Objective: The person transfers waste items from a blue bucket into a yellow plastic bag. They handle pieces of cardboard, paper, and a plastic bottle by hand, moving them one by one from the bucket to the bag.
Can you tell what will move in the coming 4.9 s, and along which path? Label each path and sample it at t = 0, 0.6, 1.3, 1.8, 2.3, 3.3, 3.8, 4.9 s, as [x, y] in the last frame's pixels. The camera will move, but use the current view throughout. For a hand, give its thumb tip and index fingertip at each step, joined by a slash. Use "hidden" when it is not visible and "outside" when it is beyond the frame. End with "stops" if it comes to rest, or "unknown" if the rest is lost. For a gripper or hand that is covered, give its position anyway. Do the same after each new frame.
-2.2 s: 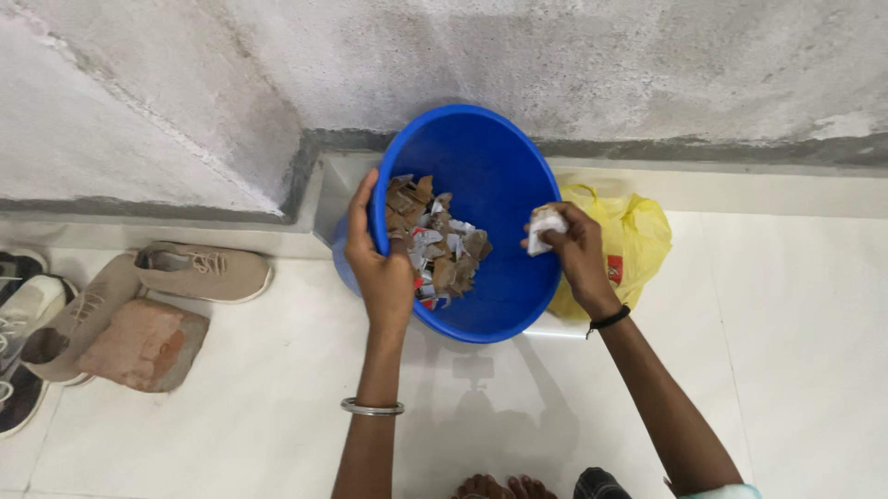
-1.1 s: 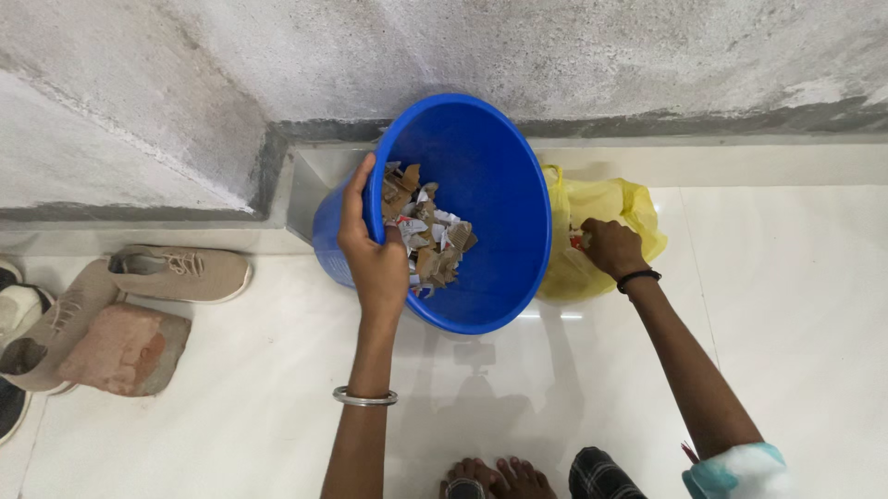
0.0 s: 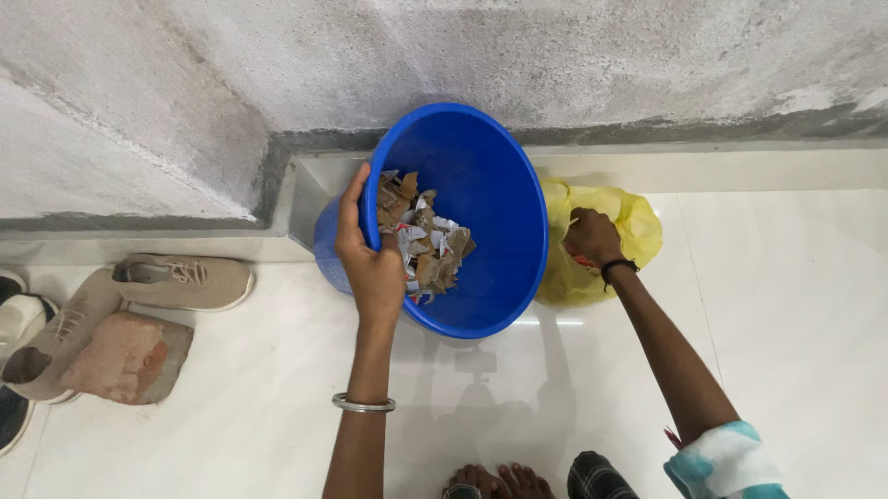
blue plastic bucket: [450, 222] [433, 204] [430, 209] [442, 214] stops
yellow plastic bag: [594, 238] [606, 229] [575, 213] stops
small grey-white paper scrap: hidden hidden hidden hidden hidden [577, 179] [564, 219] hidden
left hand: [389, 232]/[369, 166] [359, 229]/[320, 167] [354, 237]/[317, 176] [368, 244]/[339, 179] [370, 249]/[342, 186] [366, 237]/[333, 179] [367, 229]/[331, 179] [376, 240]/[339, 182]
right hand: [567, 230]/[574, 222] [586, 181]/[632, 144] [581, 236]/[567, 235] [571, 185]/[563, 171] [452, 244]/[447, 241] [586, 175]/[588, 170] [582, 180]/[573, 172] [465, 227]/[457, 230]

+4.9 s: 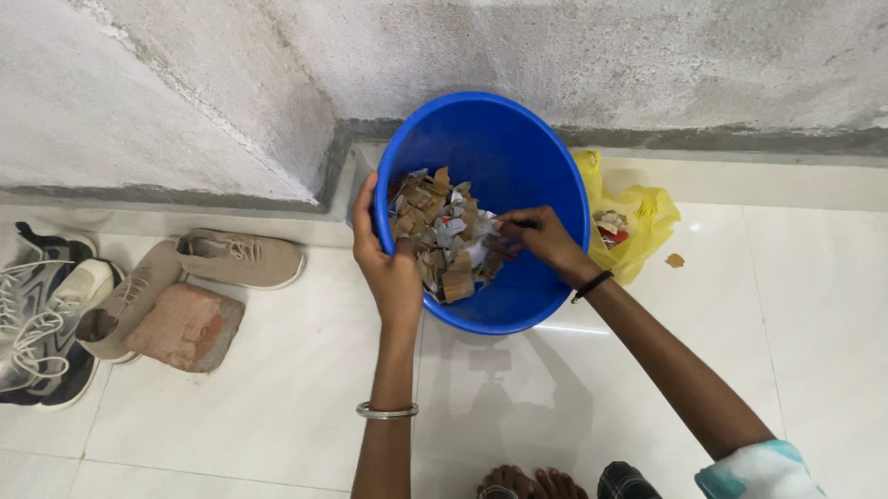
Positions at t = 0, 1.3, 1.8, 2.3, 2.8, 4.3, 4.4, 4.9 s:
brown cardboard piece: [457, 283] [457, 283] [457, 283] [457, 283] [496, 233] hidden hidden hidden
white carton piece with orange print: [480, 247] [469, 250] [469, 250] [469, 250] [469, 250] [469, 250] [469, 250] [473, 271]
right hand: [500, 224]/[492, 226] [578, 234]/[580, 215] [602, 285]/[596, 270] [569, 246]/[554, 234] [527, 229]/[525, 222] [578, 240]/[569, 229] [534, 250]/[526, 235] [475, 270]/[471, 245]

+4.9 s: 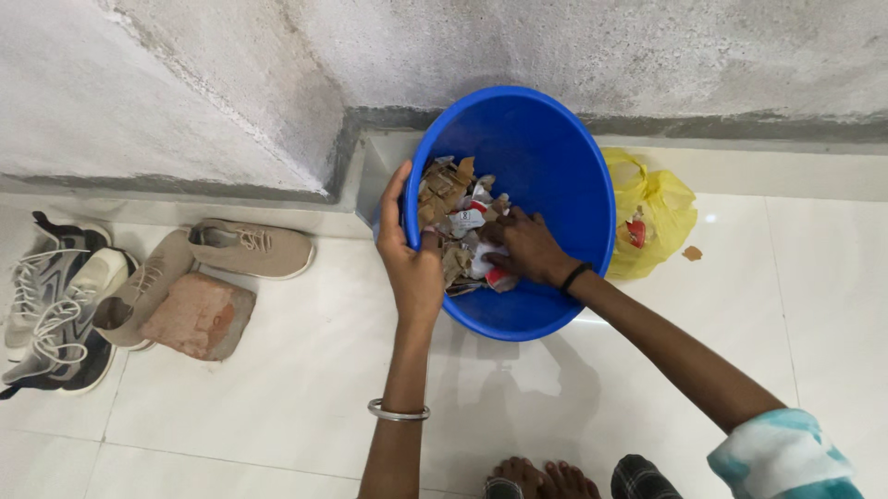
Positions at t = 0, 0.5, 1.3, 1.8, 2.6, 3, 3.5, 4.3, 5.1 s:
white carton piece with orange print: [488, 263] [549, 227] [665, 211] [614, 226] hidden hidden hidden hidden hidden
red carton scrap: hidden [494, 276] [494, 276] [494, 276] [494, 276] [498, 269] [631, 224] [628, 239] hidden
right hand: [490, 262]/[486, 237] [571, 226]/[569, 210] [659, 226]/[673, 221] [613, 215]/[609, 220] [515, 249]/[492, 235] [513, 270]/[499, 258] [648, 225]/[643, 216] [498, 279]/[485, 266] [554, 227]/[548, 225]

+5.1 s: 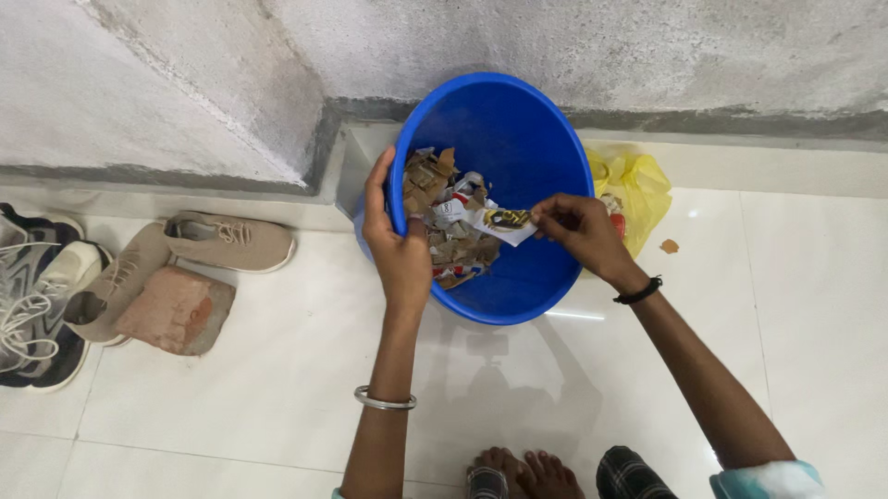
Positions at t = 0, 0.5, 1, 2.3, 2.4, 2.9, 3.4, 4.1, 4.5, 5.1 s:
white wrapper with black and gold print: [505, 222] [626, 197] [622, 216] hidden hidden hidden hidden hidden hidden hidden
red and white carton strip: hidden hidden hidden hidden [487, 216] [564, 201] [613, 226] hidden hidden hidden
left hand: [413, 214]/[394, 150] [417, 204]/[392, 143] [417, 210]/[398, 142] [432, 215]/[421, 147] [436, 223]/[424, 150] [430, 217]/[416, 147] [410, 197]/[380, 141] [430, 213]/[412, 145] [427, 227]/[411, 150] [441, 233]/[427, 155]
right hand: [538, 219]/[532, 217] [665, 195]/[666, 195] [645, 210]/[646, 209] [481, 231]/[489, 216] [493, 230]/[497, 211] [592, 217]/[588, 198] [639, 234]/[635, 223] [599, 214]/[595, 208] [513, 230]/[514, 221] [517, 226]/[519, 217]

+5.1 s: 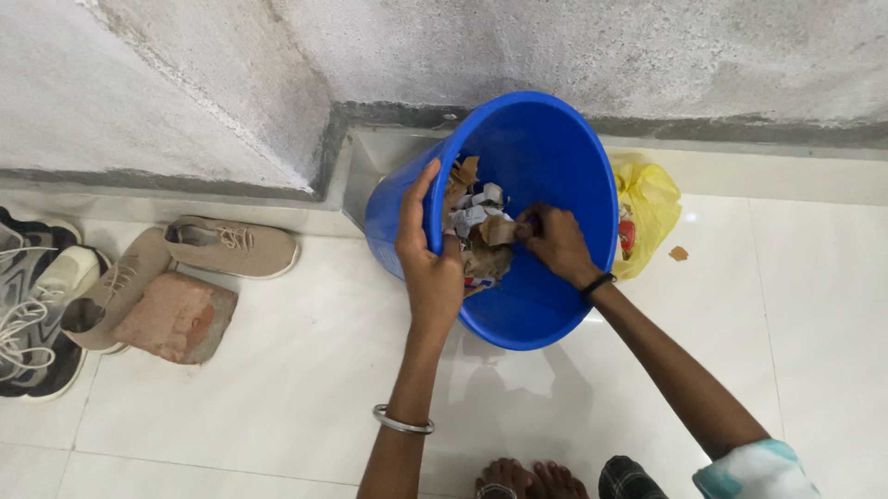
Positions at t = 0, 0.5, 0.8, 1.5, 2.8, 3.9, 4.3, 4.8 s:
blue plastic bucket: [511, 220] [504, 210] [500, 209] [503, 203] [509, 217] [508, 217] [509, 223] [505, 216]
brown cardboard piece: [497, 230] [600, 207] [625, 218] hidden hidden hidden hidden hidden
pale cardboard scrap: hidden [510, 220] [510, 220] [510, 220] [572, 236] hidden hidden hidden
left hand: [449, 241]/[437, 161] [435, 224]/[415, 154] [429, 228]/[413, 154] [426, 220]/[402, 152] [442, 234]/[431, 156] [439, 228]/[426, 154] [444, 234]/[438, 160] [439, 231]/[421, 157]
right hand: [522, 231]/[524, 222] [627, 216]/[629, 206] [646, 228]/[655, 221] [646, 220]/[634, 213] [572, 231]/[571, 213] [600, 215]/[593, 204] [493, 246]/[490, 230] [549, 231]/[547, 215]

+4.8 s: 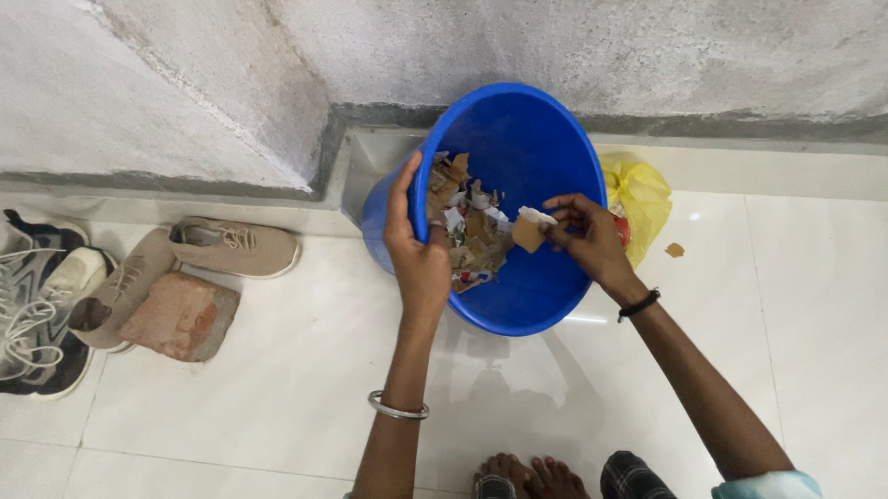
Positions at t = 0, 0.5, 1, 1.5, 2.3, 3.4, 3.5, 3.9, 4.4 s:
brown cardboard piece with white edge: [531, 229] [629, 217] hidden hidden hidden hidden hidden hidden hidden
left hand: [436, 225]/[417, 153] [432, 225]/[415, 153] [436, 224]/[422, 152] [435, 230]/[421, 157] [456, 232]/[454, 157] [448, 222]/[432, 148] [446, 224]/[433, 150] [441, 235]/[422, 162] [469, 212]/[439, 165]
right hand: [545, 226]/[544, 211] [643, 225]/[644, 219] [631, 232]/[633, 224] [548, 240]/[544, 223] [547, 245]/[541, 227] [621, 227]/[619, 221] [610, 222]/[608, 218] [552, 229]/[549, 218] [523, 241]/[524, 236]

